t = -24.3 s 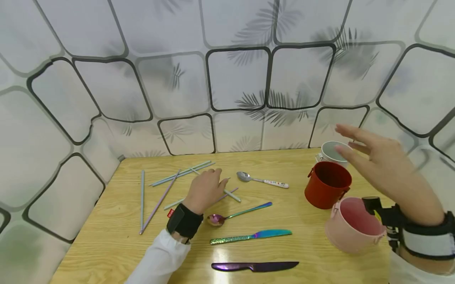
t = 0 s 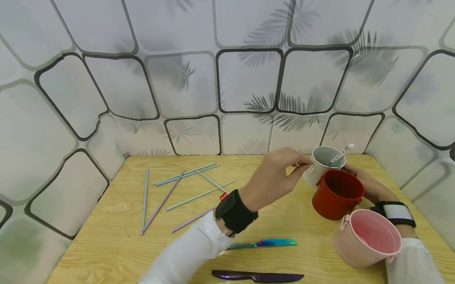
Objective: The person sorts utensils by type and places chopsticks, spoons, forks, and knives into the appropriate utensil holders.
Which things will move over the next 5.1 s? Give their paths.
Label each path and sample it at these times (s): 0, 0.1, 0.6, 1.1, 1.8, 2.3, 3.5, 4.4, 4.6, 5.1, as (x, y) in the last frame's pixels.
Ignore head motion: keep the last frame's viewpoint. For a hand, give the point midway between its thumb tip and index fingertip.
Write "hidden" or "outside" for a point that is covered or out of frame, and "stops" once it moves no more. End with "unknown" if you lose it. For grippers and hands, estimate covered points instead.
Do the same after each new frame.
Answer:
left hand: (311, 167) (309, 170) (284, 174) (264, 169) (250, 167) (242, 163) (230, 184) (230, 195) stops

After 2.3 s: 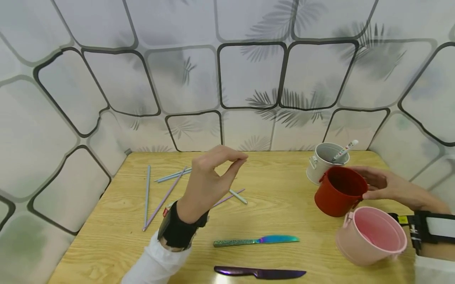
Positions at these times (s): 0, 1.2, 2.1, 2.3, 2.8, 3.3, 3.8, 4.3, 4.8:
pale green chopstick: (235, 194) (235, 194) (235, 194) (223, 188) (225, 190) (228, 190) (240, 183) (260, 175) (276, 169)
left hand: (244, 161) (232, 181) (232, 192) (233, 192) (234, 194) (236, 193) (243, 183) (259, 172) (275, 166)

